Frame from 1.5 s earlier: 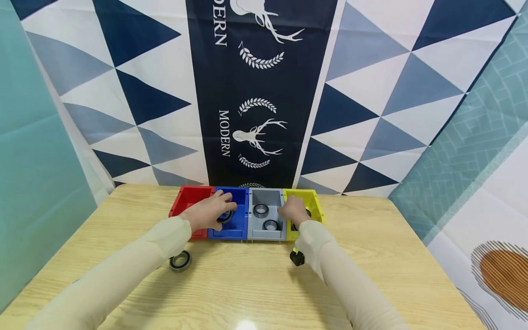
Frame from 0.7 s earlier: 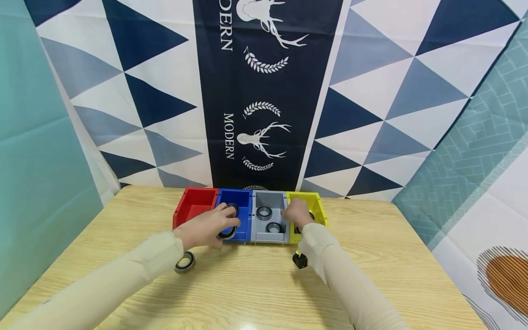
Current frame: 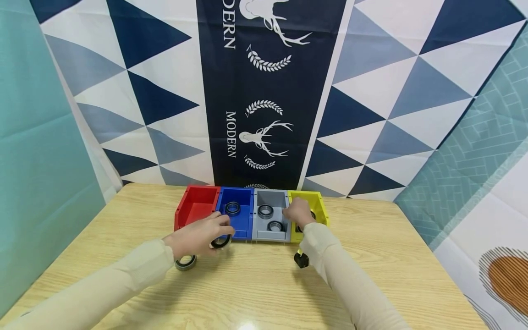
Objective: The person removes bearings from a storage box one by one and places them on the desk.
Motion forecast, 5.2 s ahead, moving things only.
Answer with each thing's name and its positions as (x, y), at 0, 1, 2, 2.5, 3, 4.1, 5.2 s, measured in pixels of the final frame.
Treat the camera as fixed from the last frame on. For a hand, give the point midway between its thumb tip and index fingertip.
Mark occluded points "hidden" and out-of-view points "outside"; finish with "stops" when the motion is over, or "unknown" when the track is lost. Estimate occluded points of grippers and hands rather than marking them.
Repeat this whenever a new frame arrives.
black and silver ring bearing: (220, 240) (213, 259) stops
left hand: (235, 246) (224, 266) (222, 269) (223, 268) (227, 261) (250, 207) (253, 208)

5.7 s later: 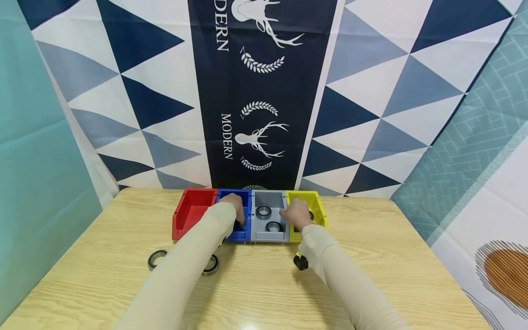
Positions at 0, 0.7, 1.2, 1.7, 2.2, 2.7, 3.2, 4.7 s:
black and silver ring bearing: hidden hidden hidden hidden hidden (234, 226) (228, 230) (233, 252)
left hand: (250, 216) (248, 214) (251, 211) (249, 214) (245, 223) (246, 224) (247, 228) (247, 260)

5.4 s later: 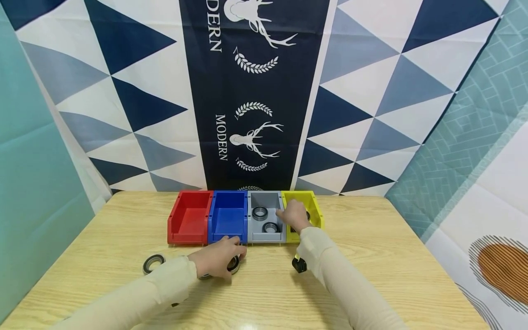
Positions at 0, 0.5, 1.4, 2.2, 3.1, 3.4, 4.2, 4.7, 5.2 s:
left hand: (247, 274) (245, 274) (247, 249) (223, 200) (223, 213) stops
right hand: (289, 216) (289, 215) (289, 215) (288, 216) (269, 218) (266, 221) (274, 228) stops

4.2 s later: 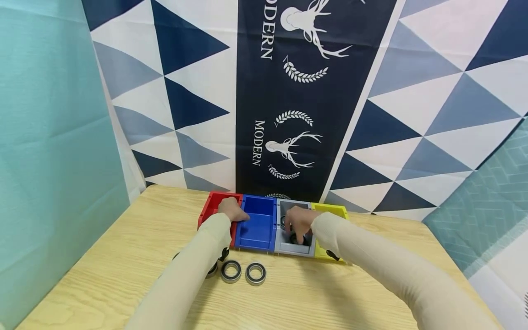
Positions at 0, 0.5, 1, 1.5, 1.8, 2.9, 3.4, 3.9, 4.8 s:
black and silver ring bearing: (297, 238) (296, 237) (294, 236) (294, 232) (294, 229) (291, 235) (291, 251) (286, 263) (280, 274)
right hand: (303, 239) (303, 239) (302, 240) (299, 238) (297, 234) (294, 237) (294, 254) (289, 265) (283, 279)

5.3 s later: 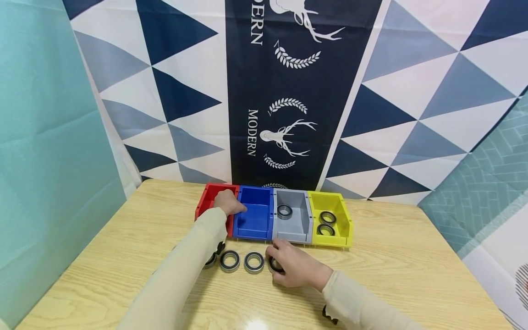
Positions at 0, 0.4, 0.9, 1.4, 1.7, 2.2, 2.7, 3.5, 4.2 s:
right hand: (279, 268) (282, 267) (294, 250) (294, 229) (293, 214) (288, 206) (289, 211) (287, 208) (287, 206)

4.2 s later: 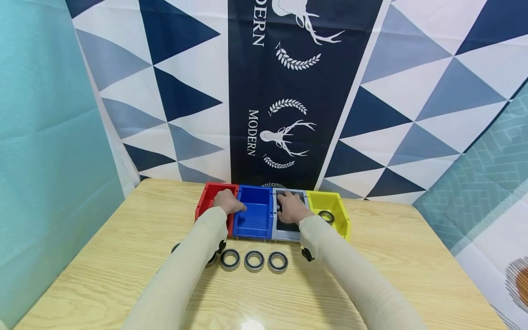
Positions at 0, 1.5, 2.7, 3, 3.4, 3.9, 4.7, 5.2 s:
black and silver ring bearing: (280, 207) (290, 208) (299, 245) (299, 251) (300, 258) (300, 262) stops
right hand: (286, 205) (291, 208) (299, 246) (300, 252) (302, 260) (301, 264) stops

